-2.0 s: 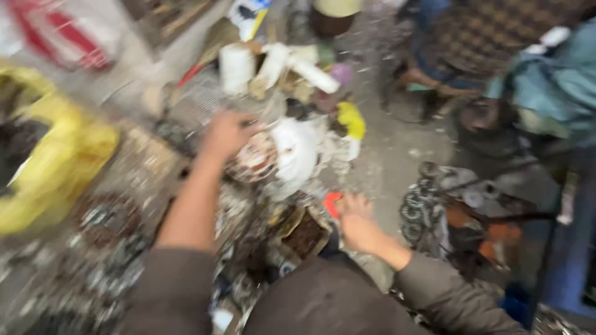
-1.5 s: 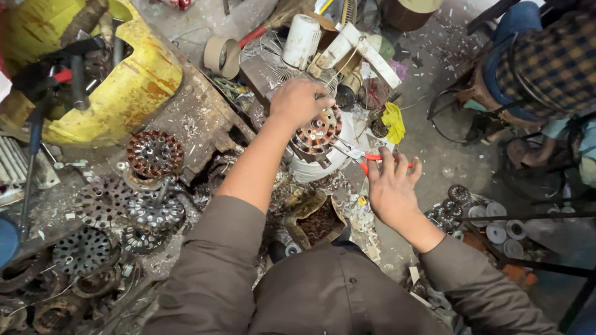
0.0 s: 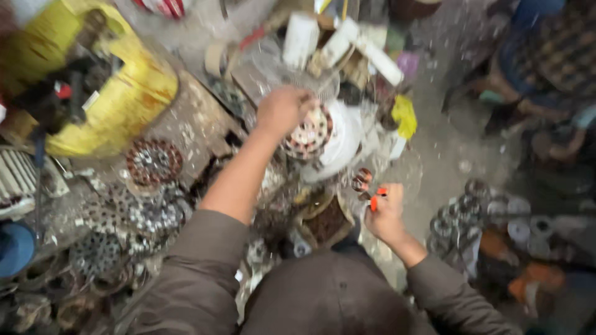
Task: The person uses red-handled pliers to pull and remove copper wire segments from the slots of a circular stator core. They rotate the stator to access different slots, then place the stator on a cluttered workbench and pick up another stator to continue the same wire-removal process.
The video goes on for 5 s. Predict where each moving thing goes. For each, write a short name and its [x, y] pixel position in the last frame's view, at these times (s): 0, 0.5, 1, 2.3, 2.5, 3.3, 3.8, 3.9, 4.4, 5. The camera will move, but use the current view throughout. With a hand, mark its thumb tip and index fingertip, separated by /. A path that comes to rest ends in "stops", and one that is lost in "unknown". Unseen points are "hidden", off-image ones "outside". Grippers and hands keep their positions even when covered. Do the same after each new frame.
red-handled pliers: [373, 198] [384, 243] [352, 160] [339, 146] [334, 144] [381, 238] [342, 173] [338, 166] [324, 161] [320, 160]
round slotted stator core: [304, 129] [301, 121] [306, 118] [303, 118] [303, 114] stops
left hand: [316, 97]/[310, 90] [304, 92]/[291, 88] [317, 89]/[310, 82] [313, 84]/[305, 80] [312, 85]/[303, 82] [300, 83]/[292, 80] [303, 83]/[296, 82] [302, 81]/[296, 80] stops
right hand: [372, 203]/[372, 195] [384, 255]/[386, 247] [363, 194]/[363, 164] [347, 155]/[345, 151] [338, 165]/[333, 158] [383, 259]/[379, 247] [378, 208]/[341, 180] [375, 200]/[332, 178] [358, 192]/[323, 172] [335, 193]/[326, 175]

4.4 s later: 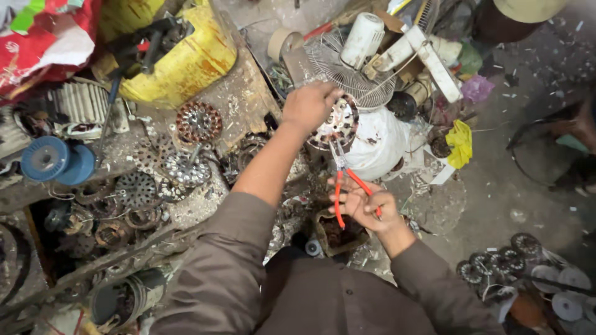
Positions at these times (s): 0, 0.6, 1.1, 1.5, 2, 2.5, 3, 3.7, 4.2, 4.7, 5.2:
red-handled pliers: [342, 169] [340, 168] [350, 165] [367, 223] [390, 276] [387, 197] [355, 185] [348, 172] [347, 169] [359, 200] [402, 266]
left hand: [340, 87]/[336, 84] [339, 89]/[334, 83] [338, 89]/[333, 84] [338, 90]/[333, 85] [338, 87]/[332, 82] [349, 93]/[344, 88] [346, 93]/[342, 87] [346, 96]/[343, 90] [345, 98]/[342, 92] [343, 93]/[340, 87] [334, 87]/[328, 84]
right hand: [367, 208]/[338, 180] [347, 204]/[342, 184] [357, 210]/[357, 192] [372, 244]/[368, 238] [395, 285]/[386, 275] [394, 240]/[390, 233] [367, 226]/[346, 191] [356, 202]/[344, 177] [353, 212]/[349, 193] [364, 220]/[357, 212] [407, 286]/[400, 276]

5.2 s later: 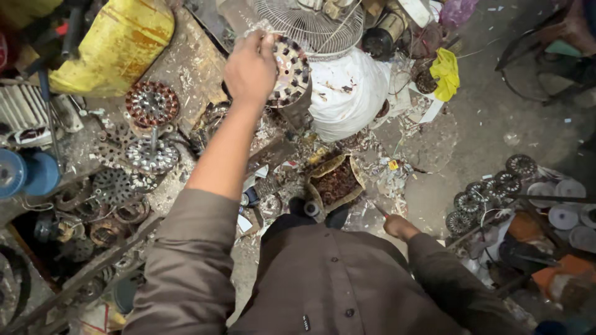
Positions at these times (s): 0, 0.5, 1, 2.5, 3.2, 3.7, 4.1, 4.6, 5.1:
red-handled pliers: [385, 215] [319, 148] [307, 142] [314, 140] [358, 202] [364, 195] [319, 150] [322, 144] [305, 135]
round slotted stator core: [278, 71] [278, 79] [280, 86] [275, 83] [278, 82] [279, 78] [279, 78] [278, 78] [280, 90]
left hand: [273, 36]/[266, 33] [288, 47]/[289, 40] [289, 49]/[289, 41] [281, 49]/[282, 43] [284, 52]/[285, 45] [285, 46]/[279, 38] [287, 46]/[284, 39] stops
right hand: [391, 234]/[384, 224] [333, 183]/[311, 162] [316, 163]/[300, 150] [325, 174]/[323, 163] [368, 217]/[358, 206] [365, 217]/[358, 205] [334, 185]/[309, 162] [332, 178]/[313, 153] [313, 159]/[298, 144]

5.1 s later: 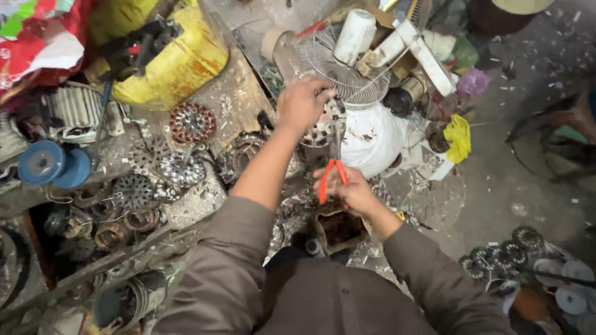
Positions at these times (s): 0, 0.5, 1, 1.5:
red-handled pliers: [335, 163] [351, 190] [393, 259] [347, 195]
right hand: [340, 186]/[329, 170] [352, 204]/[348, 198] [393, 264]/[391, 257] [360, 229]/[347, 200]

